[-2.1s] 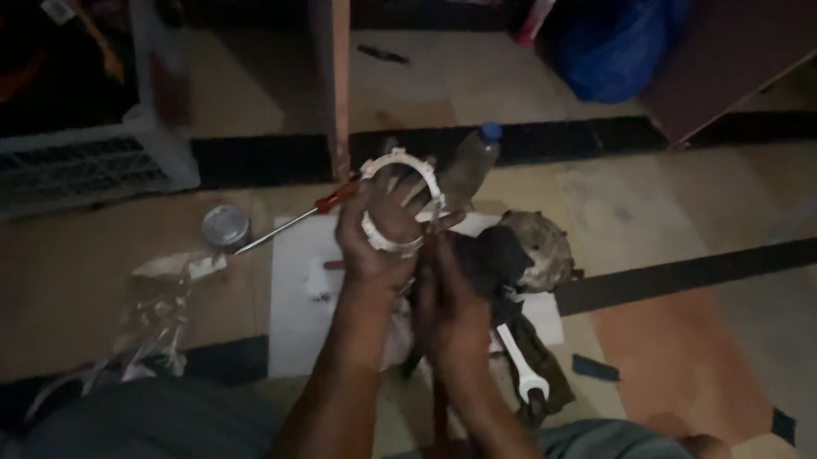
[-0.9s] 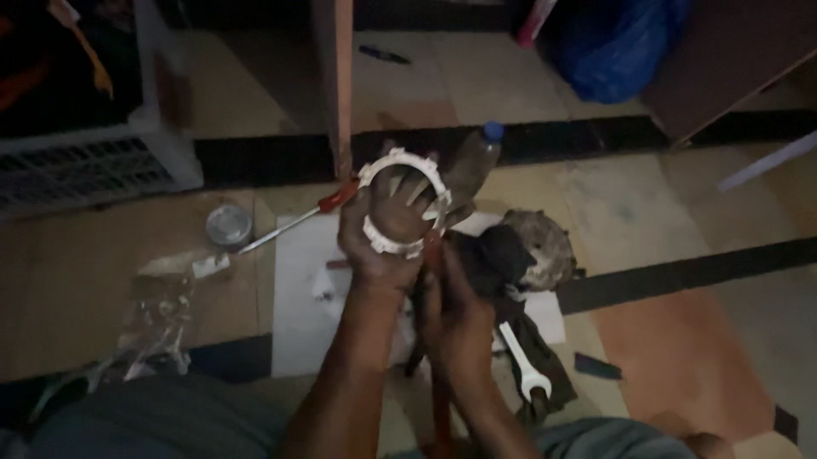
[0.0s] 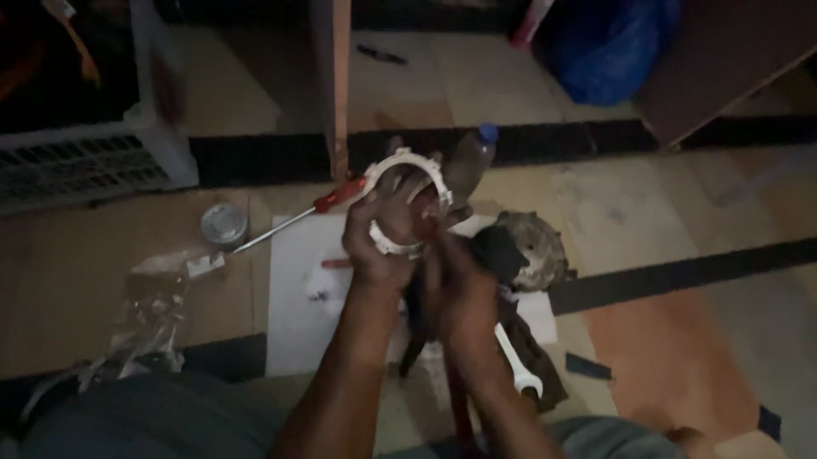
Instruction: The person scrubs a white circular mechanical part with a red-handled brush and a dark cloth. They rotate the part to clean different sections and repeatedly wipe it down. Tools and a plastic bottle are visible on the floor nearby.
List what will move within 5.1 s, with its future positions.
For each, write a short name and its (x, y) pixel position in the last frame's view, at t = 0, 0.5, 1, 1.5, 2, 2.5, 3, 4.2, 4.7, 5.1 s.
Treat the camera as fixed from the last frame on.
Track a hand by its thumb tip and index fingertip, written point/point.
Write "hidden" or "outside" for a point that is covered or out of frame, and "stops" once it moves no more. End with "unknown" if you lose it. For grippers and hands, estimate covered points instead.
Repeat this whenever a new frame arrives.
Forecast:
orange-red hacksaw blade: (448, 334) (458, 312) (446, 334) (438, 341) (428, 349) (433, 337) (435, 332) (509, 331) (468, 349) (473, 335)
left hand: (372, 195)/(406, 145) (375, 216)/(401, 184) (382, 213)/(399, 178) (385, 210)/(404, 173) (386, 210)/(400, 179) (386, 226)/(403, 208) (386, 230)/(408, 214) (343, 197)/(383, 149) (351, 200)/(384, 149) (364, 197)/(397, 159)
right hand: (432, 243)/(437, 207) (438, 252)/(446, 227) (426, 249)/(435, 219) (431, 259)/(448, 220) (427, 262)/(439, 226) (423, 244)/(433, 206) (426, 263)/(435, 224) (486, 270)/(495, 236) (425, 259)/(435, 231) (443, 247)/(449, 234)

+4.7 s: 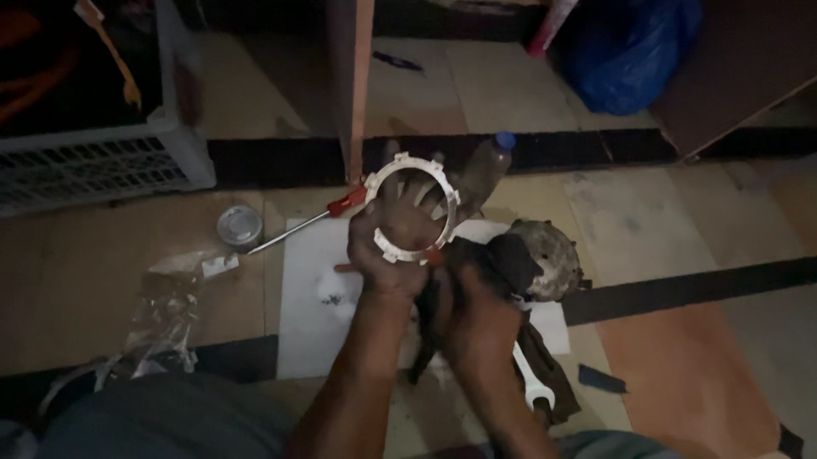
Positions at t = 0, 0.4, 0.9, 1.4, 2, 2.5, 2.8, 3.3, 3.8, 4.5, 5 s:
white toothed clutch ring: (411, 208) (416, 211) (436, 221) (418, 203) (409, 202) (414, 203) (401, 208) (401, 213) (409, 213) (408, 218) (414, 214)
orange-red hacksaw blade: (483, 357) (488, 343) (479, 311) (502, 315) (504, 289) (507, 297) (477, 313) (476, 327) (485, 321) (483, 324) (490, 316)
left hand: (370, 205)/(404, 154) (383, 202)/(416, 164) (385, 177)/(448, 168) (367, 198)/(404, 151) (359, 200)/(395, 154) (372, 197)/(404, 160) (370, 200)/(398, 169) (365, 207)/(395, 171) (375, 201)/(407, 166) (371, 207)/(405, 171) (376, 199)/(405, 162)
right hand: (441, 265)/(452, 237) (459, 253)/(466, 240) (474, 254)/(478, 254) (492, 241)/(478, 248) (453, 263)/(450, 244) (461, 262)/(455, 220) (443, 271)/(435, 225) (438, 263)/(439, 233) (448, 257)/(447, 224) (447, 261)/(446, 225) (449, 247)/(451, 224)

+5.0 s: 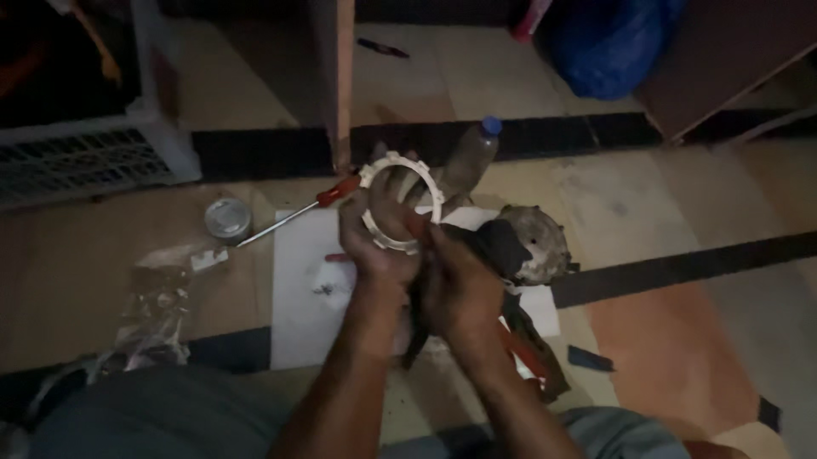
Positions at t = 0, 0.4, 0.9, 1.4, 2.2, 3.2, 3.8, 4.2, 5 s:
white toothed clutch ring: (401, 201) (406, 202) (405, 197) (403, 202) (410, 208) (408, 199) (439, 217) (410, 268) (415, 275)
orange-red hacksaw blade: (479, 300) (493, 287) (493, 293) (486, 307) (494, 310) (507, 302) (512, 266) (554, 306) (533, 344)
left hand: (363, 187)/(390, 149) (372, 194)/(398, 159) (367, 193)/(403, 163) (372, 194)/(397, 167) (371, 194)/(405, 158) (359, 204)/(390, 160) (409, 188)/(406, 167) (406, 247)/(404, 242) (441, 301)/(414, 243)
right hand: (437, 233)/(439, 210) (452, 245)/(453, 224) (445, 262)/(445, 216) (445, 263)/(445, 229) (448, 267)/(449, 230) (469, 259)/(474, 226) (476, 231)/(478, 206) (482, 264)/(470, 249) (444, 285)/(447, 277)

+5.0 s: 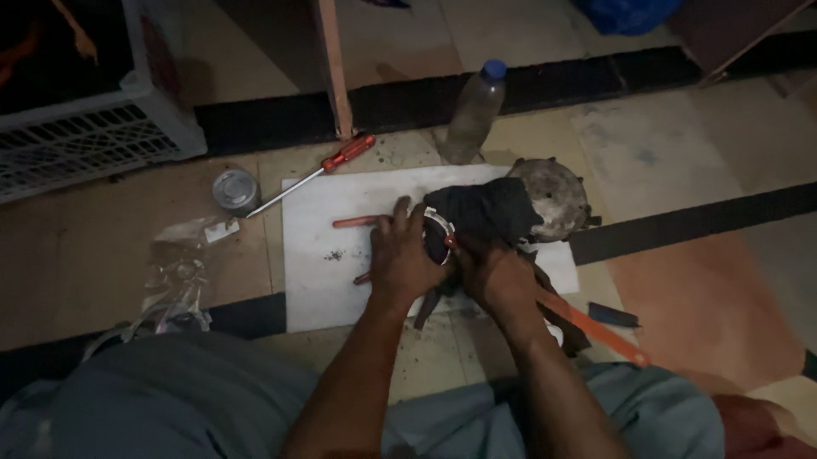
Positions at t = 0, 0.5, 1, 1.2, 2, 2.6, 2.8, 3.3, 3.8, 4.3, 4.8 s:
orange-red hacksaw blade: (548, 300) (552, 300) (538, 293) (546, 299) (543, 300) (543, 294) (536, 292) (535, 286) (539, 300) (542, 287) (548, 287)
left hand: (452, 261)/(422, 203) (449, 263)/(424, 207) (446, 257)/(421, 202) (452, 260)/(422, 205) (448, 259)/(423, 201) (451, 246)/(424, 199) (444, 243)/(421, 201) (446, 243)/(422, 196) (442, 258)/(419, 199) (443, 246)/(421, 195) (448, 253)/(421, 193)
right hand: (454, 244)/(457, 236) (456, 245)/(458, 234) (451, 240)/(457, 232) (450, 243)/(456, 235) (452, 242)/(465, 245) (450, 236)/(460, 236) (448, 233)/(455, 236) (449, 228)/(452, 231) (449, 231)/(471, 249) (447, 232)/(467, 248) (450, 242)/(475, 257)

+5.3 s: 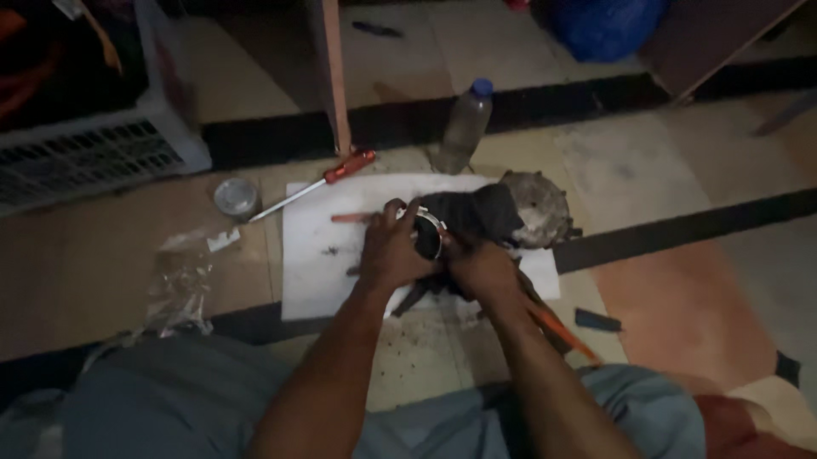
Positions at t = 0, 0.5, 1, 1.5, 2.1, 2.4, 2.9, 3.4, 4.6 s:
white toothed clutch ring: (416, 233) (440, 206) (454, 202) (443, 192) (455, 204) stops
orange-red hacksaw blade: (522, 300) (560, 205) (546, 182) (539, 174) (535, 173) (529, 178) (527, 178) (516, 183) (526, 188)
left hand: (441, 259)/(412, 194) (365, 145)/(427, 142) (394, 161)/(457, 150) (380, 161)/(443, 138) (398, 157)/(470, 154) (400, 154)/(471, 148) (400, 157)/(468, 152) (406, 158)/(472, 153) (416, 161)/(461, 150)
right hand: (443, 236)/(449, 238) (465, 180)/(455, 170) (461, 166)/(464, 133) (473, 171)/(459, 149) (479, 170)/(467, 161) (479, 182)/(460, 160) (480, 175)/(461, 156) (473, 178)/(452, 158) (482, 177)/(459, 159)

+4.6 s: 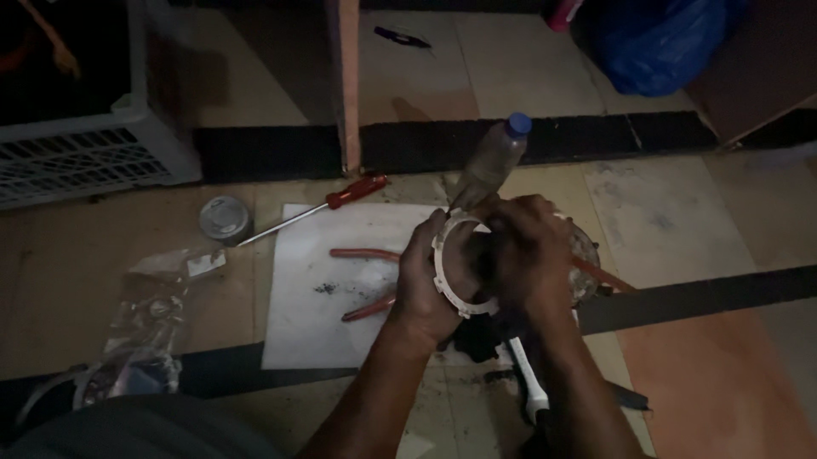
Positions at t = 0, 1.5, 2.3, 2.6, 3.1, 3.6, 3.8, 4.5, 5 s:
white toothed clutch ring: (477, 261) (462, 245) (467, 249) (466, 253) (460, 251) (459, 249) (453, 247) (414, 216) (452, 254)
orange-red hacksaw blade: (562, 255) (522, 295) (558, 279) (543, 285) (519, 290) (511, 301) (509, 300) (480, 298) (502, 332)
left hand: (434, 210)/(488, 201) (403, 206)/(474, 201) (413, 210)/(467, 201) (421, 213)/(473, 205) (420, 219)/(466, 216) (417, 223)/(466, 215) (416, 226)/(457, 221) (379, 217)/(407, 210) (417, 218)/(464, 226)
right hand: (509, 233)/(484, 210) (452, 234)/(446, 215) (476, 223)/(481, 193) (471, 217)/(473, 197) (450, 229)/(453, 213) (452, 232)/(456, 208) (441, 236)/(443, 214) (420, 222)/(431, 204) (440, 238)/(445, 218)

